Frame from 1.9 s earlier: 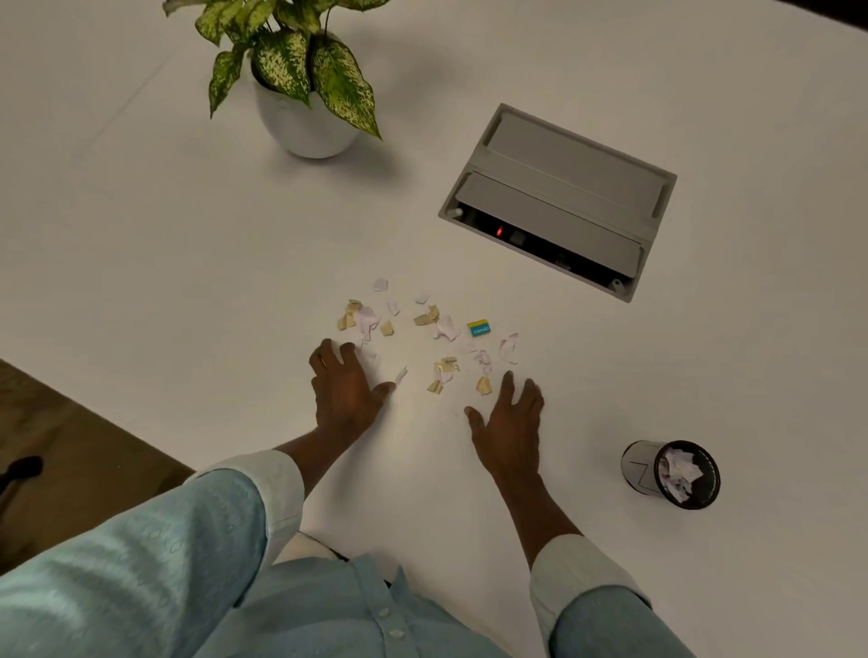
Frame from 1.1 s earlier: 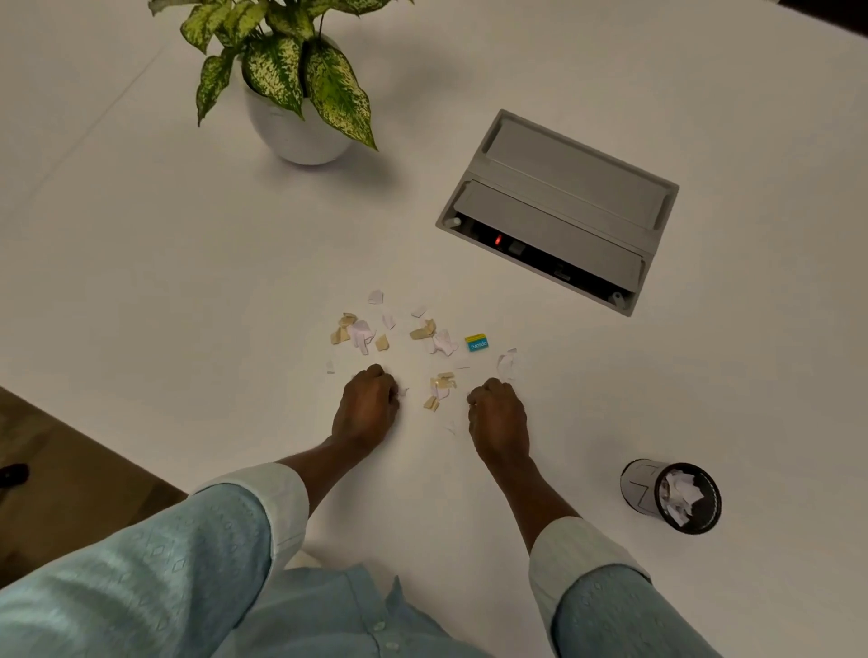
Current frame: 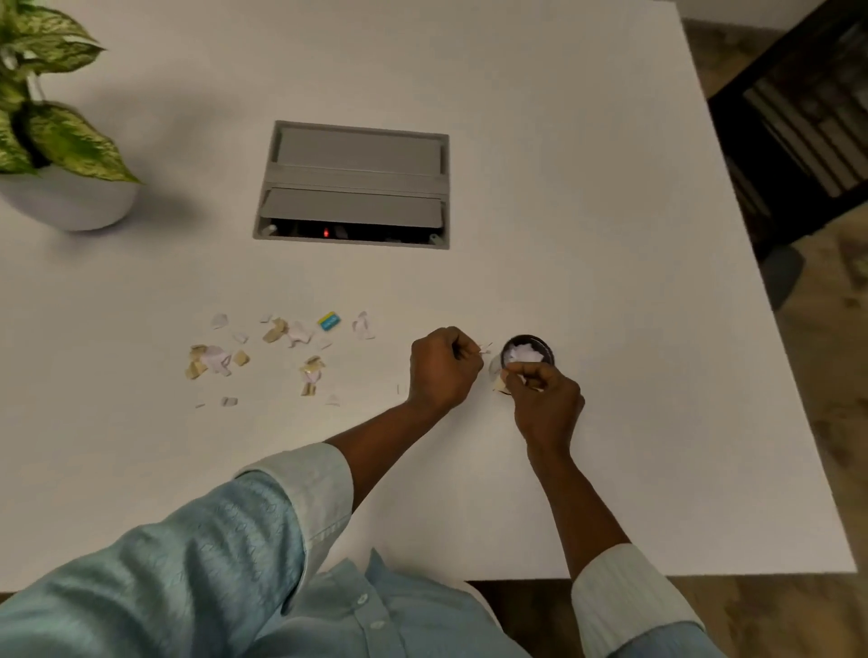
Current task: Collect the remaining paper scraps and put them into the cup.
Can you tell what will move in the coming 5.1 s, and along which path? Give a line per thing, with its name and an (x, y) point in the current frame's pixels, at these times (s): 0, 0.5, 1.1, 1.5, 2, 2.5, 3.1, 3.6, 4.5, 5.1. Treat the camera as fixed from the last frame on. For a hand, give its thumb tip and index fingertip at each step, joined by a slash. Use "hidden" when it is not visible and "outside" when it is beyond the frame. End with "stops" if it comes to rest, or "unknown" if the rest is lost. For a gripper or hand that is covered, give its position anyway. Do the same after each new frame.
white paper scraps: (484, 350) (530, 355) hidden hidden hidden hidden hidden hidden hidden hidden
tan and white paper scraps: (502, 381) (556, 365) (532, 374) hidden hidden hidden hidden hidden hidden hidden
crumpled white and tan paper scraps: (212, 361) (212, 361) (212, 361) (212, 361) (212, 361) (212, 361) (212, 361) (237, 379) (236, 386) (372, 363)
tan and white paper scraps: (312, 373) (312, 373) (312, 373) (312, 373) (312, 373) (312, 373) (312, 373) (296, 378) (298, 396) (422, 374)
left hand: (466, 359)/(471, 358) (515, 358)/(521, 360) (496, 351)/(494, 355) (498, 355)/(495, 360) (432, 382)/(423, 393) (264, 430)/(258, 442) (236, 400)/(171, 371) (220, 392)/(219, 393) (225, 397)/(221, 401) (371, 369)/(364, 372)
right hand: (506, 376)/(510, 371) (547, 362)/(555, 358) (552, 378)/(542, 363) (522, 392)/(524, 370) (497, 381)/(495, 363) (358, 408)/(357, 384) (304, 404)/(312, 359) (301, 385)/(298, 368) (297, 392)/(299, 391) (417, 374)/(424, 368)

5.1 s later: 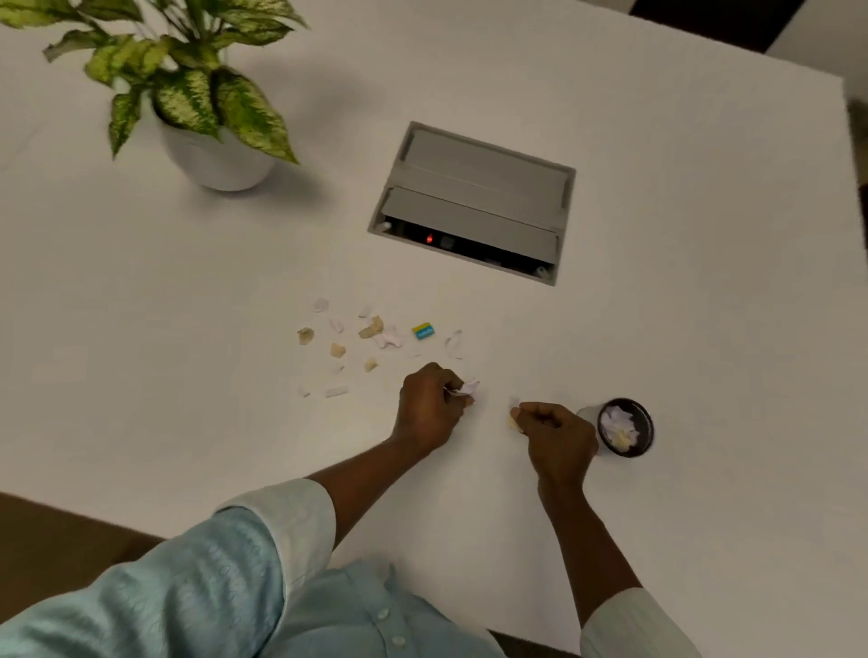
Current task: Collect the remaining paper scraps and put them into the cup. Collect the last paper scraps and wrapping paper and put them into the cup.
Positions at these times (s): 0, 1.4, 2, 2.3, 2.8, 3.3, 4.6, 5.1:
crumpled white and tan paper scraps: (467, 388) (622, 419) hidden hidden hidden hidden hidden hidden
tan and white paper scraps: (515, 414) (636, 433) hidden hidden hidden hidden hidden hidden
small tan paper scrap: (338, 350) (338, 350) (338, 350) (338, 350) hidden hidden (624, 414) hidden
brown and white paper scraps: (380, 331) (380, 331) (380, 331) (380, 331) (377, 326) (374, 368) (651, 423) (638, 422)
left hand: (467, 396)/(460, 397) (598, 426)/(610, 421) (409, 414)/(397, 412) (343, 409)/(303, 387) (343, 378)/(334, 345) (326, 389)/(336, 380) (618, 421)/(623, 420) (629, 427)/(625, 421)
right hand: (513, 413)/(522, 409) (659, 447)/(651, 427) (494, 415)/(502, 399) (416, 400)/(431, 368) (373, 369)/(366, 321) (391, 365)/(379, 362) (651, 432)/(656, 425) (664, 432)/(658, 428)

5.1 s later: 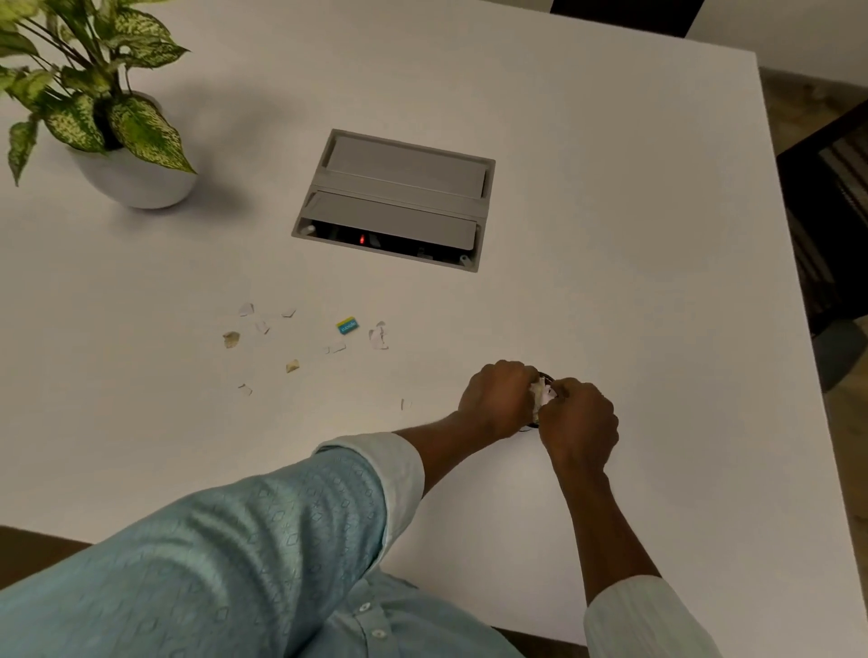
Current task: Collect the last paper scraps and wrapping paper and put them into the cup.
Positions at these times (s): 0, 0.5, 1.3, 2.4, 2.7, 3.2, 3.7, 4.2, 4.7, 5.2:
thin white paper scraps: (378, 335) (378, 335) (378, 335) (347, 348) (335, 356) (349, 369) (524, 395) (531, 394) hidden hidden
left hand: (530, 396)/(528, 391) (432, 393)/(434, 395) (310, 437)/(287, 394) (318, 450)/(288, 391) (318, 451)/(288, 391) (319, 451)/(288, 391) (320, 455)/(288, 397) (322, 454)/(286, 392) (321, 456)/(288, 392) (268, 430)/(246, 378)
right hand: (560, 396)/(557, 394) (470, 383)/(465, 371) (402, 402)/(398, 398) (353, 354)/(348, 342) (338, 359)/(332, 338) (357, 372)/(355, 369) (523, 404)/(523, 393) (539, 401)/(537, 392) (541, 405)/(533, 386) (349, 372)/(386, 344)

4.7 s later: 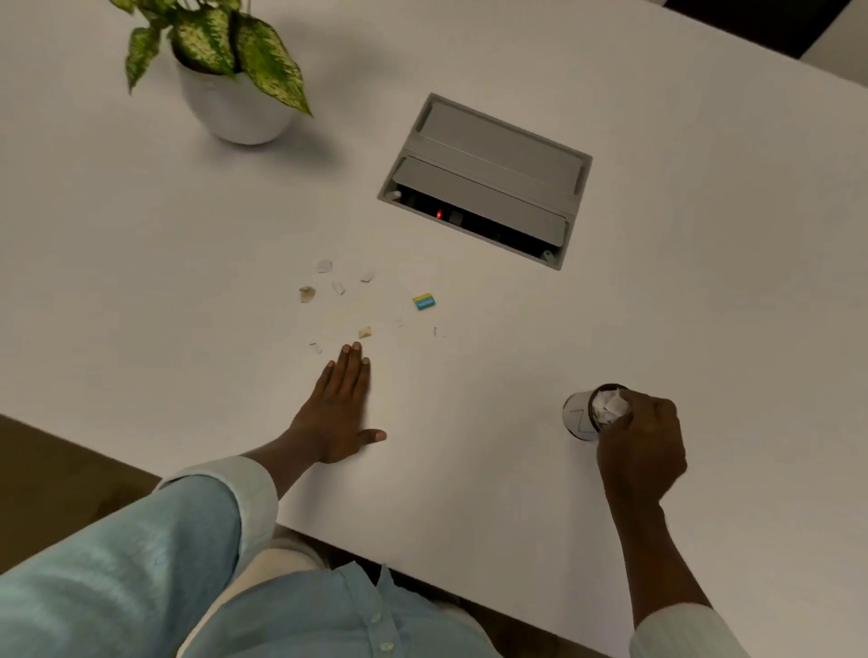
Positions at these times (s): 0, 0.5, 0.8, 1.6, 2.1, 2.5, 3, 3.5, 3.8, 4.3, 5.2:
yellow and blue wrapper: (423, 301) (423, 301) (423, 301) (375, 329) (441, 349) (559, 385) (633, 410) (625, 411) (627, 406) (624, 407) (619, 409)
brown paper scrap: (306, 293) (306, 293) (306, 293) hidden hidden (474, 379) (614, 409) (607, 402) hidden hidden hidden
left hand: (388, 429)/(360, 359) (339, 393)/(323, 338) (330, 360)/(287, 289) (304, 346)/(319, 338) (344, 371)/(357, 366) (475, 387)/(482, 383) (603, 413)/(609, 406) (611, 416)/(615, 398) (603, 429)/(616, 381) (515, 461)/(508, 378) (412, 458)/(434, 392)
right hand: (633, 422)/(625, 400) (431, 350)/(468, 329) (391, 328)/(440, 294) (370, 339)/(369, 315) (430, 360)/(438, 338) (541, 391)/(564, 376) (625, 423)/(644, 401) (637, 444)/(641, 413) (622, 452)/(635, 420) (586, 437)/(603, 409) (585, 418)/(604, 404)

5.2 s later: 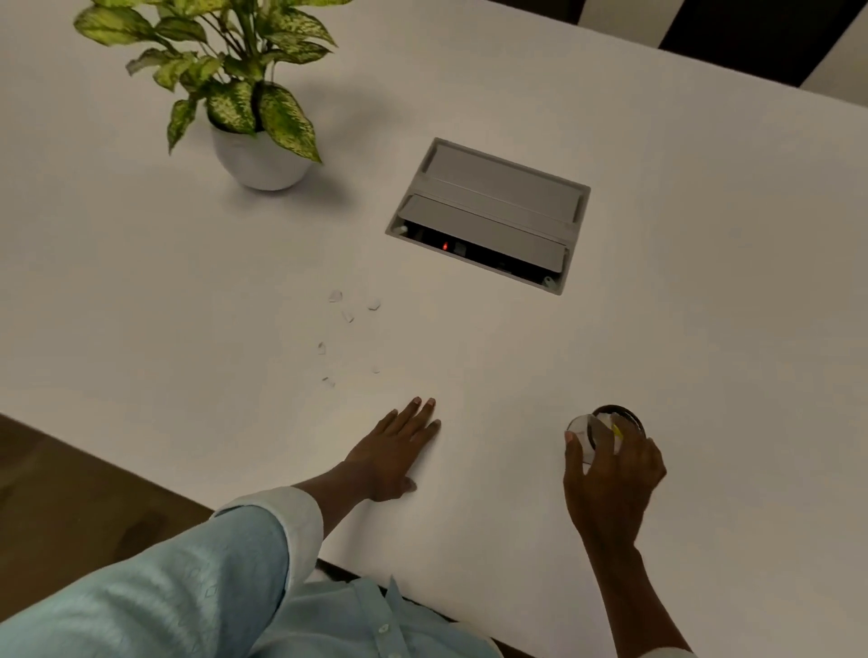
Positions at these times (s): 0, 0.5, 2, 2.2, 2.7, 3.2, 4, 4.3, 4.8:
round white paper scrap: (335, 296) (335, 296) (335, 296) (335, 296) (323, 289) (344, 338) (384, 428) (447, 455) (602, 439)
small white paper scraps: (374, 305) (374, 305) (374, 305) (371, 307) (356, 315) (396, 358) (477, 446) (513, 477) (621, 460)
left hand: (414, 480)/(435, 414) (326, 413)/(327, 399) (307, 354)/(319, 347) (309, 319)/(318, 318) (316, 307)/(331, 288) (316, 326)/(327, 323) (361, 437)/(374, 432) (423, 460)/(438, 460) (579, 440)/(593, 439)
right hand: (581, 438)/(600, 425) (424, 402)/(428, 385) (393, 306)/(387, 303) (353, 308)/(371, 302) (352, 315)/(355, 310) (369, 328)/(369, 330) (470, 458)/(472, 448) (501, 488)/(506, 486) (620, 465)/(631, 464)

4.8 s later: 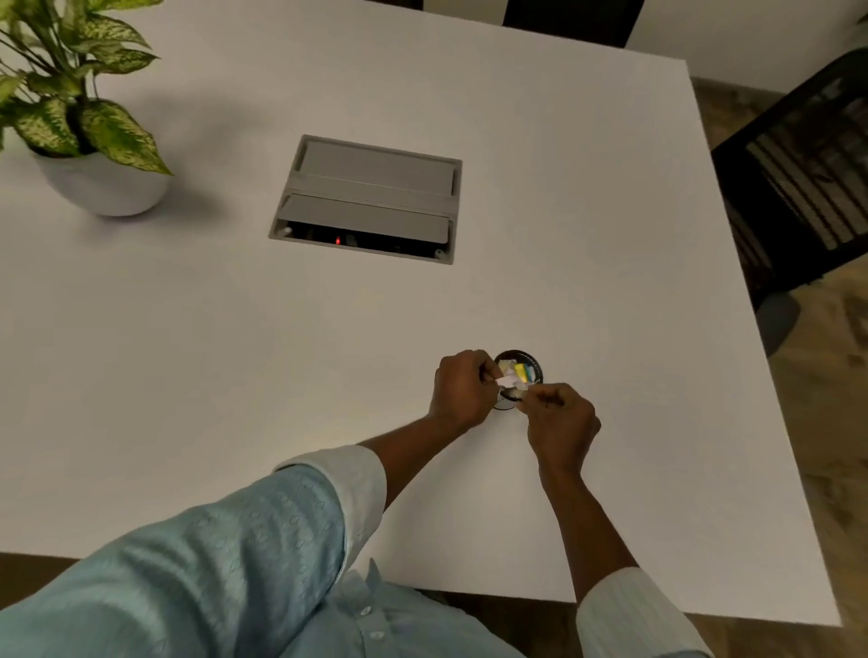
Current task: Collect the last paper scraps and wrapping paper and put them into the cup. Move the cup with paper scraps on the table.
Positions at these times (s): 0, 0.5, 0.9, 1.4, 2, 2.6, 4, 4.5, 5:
black mesh cup: (515, 379) (515, 379) (515, 379) (515, 379) (515, 379) (515, 379) (511, 378) (497, 356) (480, 336)
small white paper scraps: (522, 395) (530, 372) hidden hidden hidden hidden hidden hidden hidden
left hand: (482, 387)/(494, 382) (506, 374)/(509, 368) (450, 377)/(467, 364) (419, 507)/(417, 402) (408, 515)/(413, 404) (386, 504)/(412, 403) (389, 513)/(412, 402) (387, 514)/(411, 400) (381, 513)/(409, 401)
right hand: (520, 399)/(529, 395) (540, 378)/(537, 371) (529, 404)/(529, 383) (481, 412)/(517, 373) (485, 396)/(518, 371) (479, 399)/(511, 376) (493, 406)/(524, 365) (488, 379)/(503, 334) (477, 358)/(482, 316)

